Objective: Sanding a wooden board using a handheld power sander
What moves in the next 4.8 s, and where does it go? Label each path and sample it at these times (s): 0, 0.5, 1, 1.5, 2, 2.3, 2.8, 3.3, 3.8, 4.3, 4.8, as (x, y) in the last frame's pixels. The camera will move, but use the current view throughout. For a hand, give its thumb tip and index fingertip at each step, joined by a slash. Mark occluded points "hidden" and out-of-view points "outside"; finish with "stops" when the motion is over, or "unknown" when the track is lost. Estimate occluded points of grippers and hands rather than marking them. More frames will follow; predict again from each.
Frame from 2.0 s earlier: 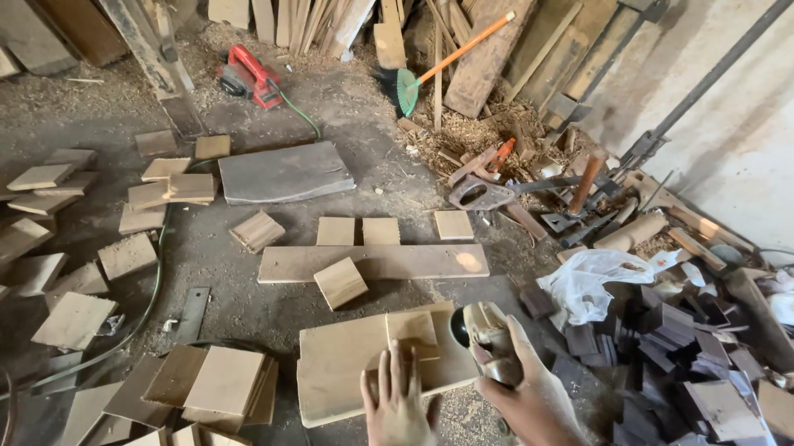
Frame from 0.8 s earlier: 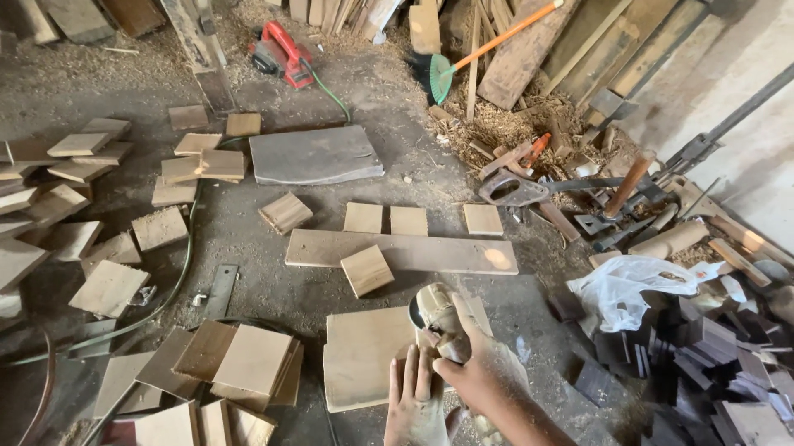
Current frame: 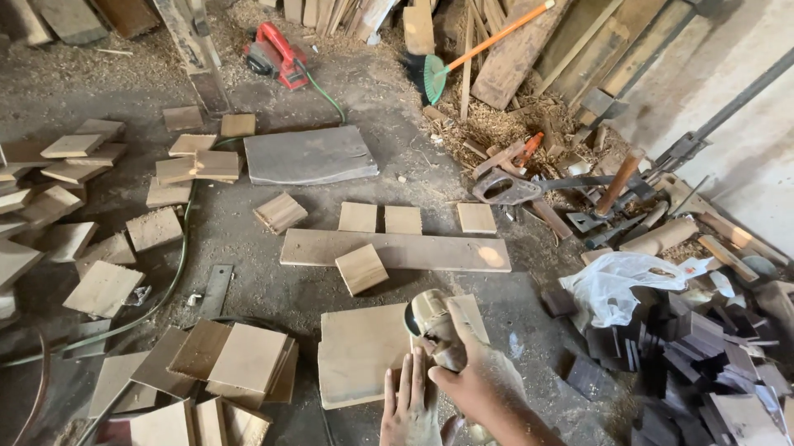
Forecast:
beige handheld power sander: (435, 326) (486, 326) (532, 349) (529, 347) (511, 339) (503, 337) (455, 324) (497, 336) (464, 327) (556, 356) (586, 363)
small square wooden board: (434, 331) (435, 332) (427, 332) (452, 335) (462, 345) (461, 345) (445, 348) (459, 343) (447, 347) (462, 344) hidden
left hand: (461, 415)/(431, 365) (461, 414)/(432, 364) (455, 356)/(418, 309) (469, 388)/(449, 355) (491, 414)/(454, 363) (485, 420)/(455, 365) (481, 418)/(450, 366) (486, 422)/(455, 366) (481, 414)/(453, 366) (483, 392)/(446, 361) (468, 396)/(457, 356)
right hand: (442, 375)/(457, 300) (487, 369)/(511, 300) (525, 398)/(560, 333) (521, 396)/(554, 332) (506, 384)/(538, 322) (499, 383)/(527, 320) (458, 371)/(476, 300) (489, 373)/(518, 316) (468, 373)/(485, 300) (545, 405)/(580, 339) (572, 421)/(611, 345)

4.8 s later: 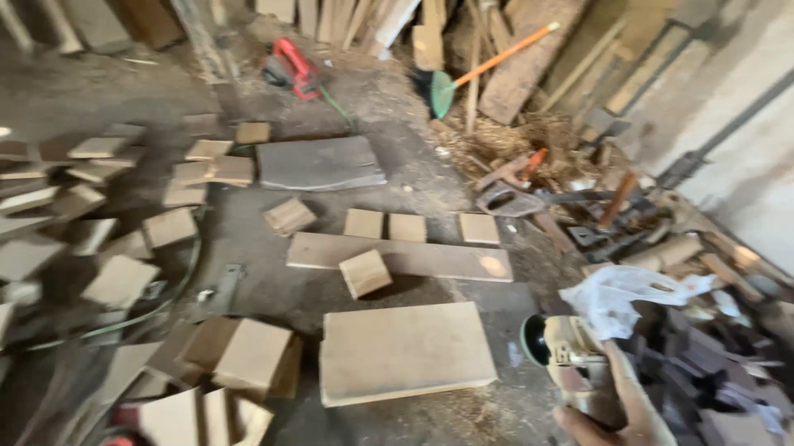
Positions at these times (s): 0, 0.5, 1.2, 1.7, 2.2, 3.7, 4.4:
beige handheld power sander: (578, 365) (547, 363) (538, 355) (522, 335) (515, 333) (500, 339) (515, 334)
small square wooden board: (253, 354) (261, 342) (426, 340) (459, 347) (458, 345) (451, 352) (458, 347)
left hand: (464, 395)/(454, 355) (314, 331)/(257, 319) (437, 347)/(404, 316) (450, 356)/(456, 347) (448, 352)/(447, 357) (447, 355)/(452, 348) (446, 353)/(449, 347)
right hand: (564, 421)/(603, 348) (534, 419)/(571, 346) (528, 408)/(566, 340) (514, 390)/(545, 320) (513, 385)/(537, 314) (499, 395)/(512, 315) (514, 389)/(525, 312)

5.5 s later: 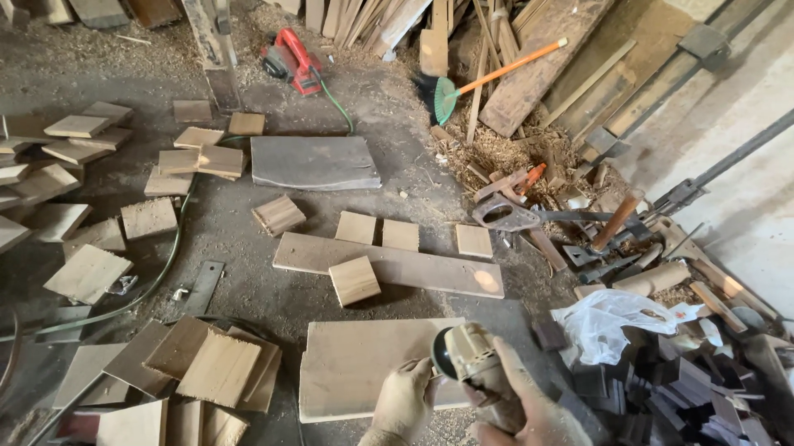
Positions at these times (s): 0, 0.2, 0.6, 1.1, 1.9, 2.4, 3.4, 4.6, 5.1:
beige handheld power sander: (478, 368) (520, 360) (543, 368) (521, 366) (469, 368) (497, 363) (457, 370) (526, 365) (501, 362)
small square wooden board: (435, 379) (451, 364) (452, 372) (443, 371) (427, 380) (433, 368) hidden (444, 369) (440, 372)
right hand: (478, 430)/(495, 343) (513, 422)/(540, 329) (534, 431)/(571, 354) (512, 426)/(548, 349) (473, 434)/(488, 346) (490, 426)/(509, 334) (461, 433)/(465, 349) (516, 429)/(554, 346) (498, 422)/(523, 338)

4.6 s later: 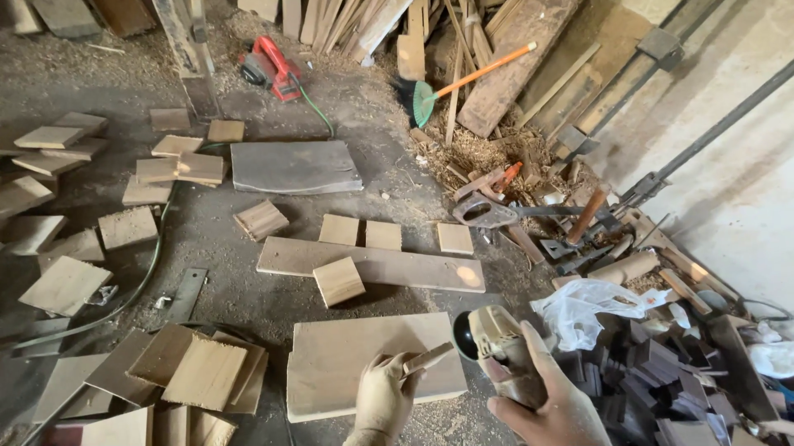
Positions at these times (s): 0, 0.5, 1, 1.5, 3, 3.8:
beige handheld power sander: (501, 349) (479, 349) (442, 358) (465, 350) (455, 356) (475, 353)
small square wooden board: (427, 361) (423, 364) (409, 370) (417, 364) stops
right hand: (494, 409)/(527, 330) (478, 405)/(499, 325) (448, 420)/(459, 335) (465, 400)/(473, 331) (460, 416)/(469, 330) (477, 409)/(491, 328)

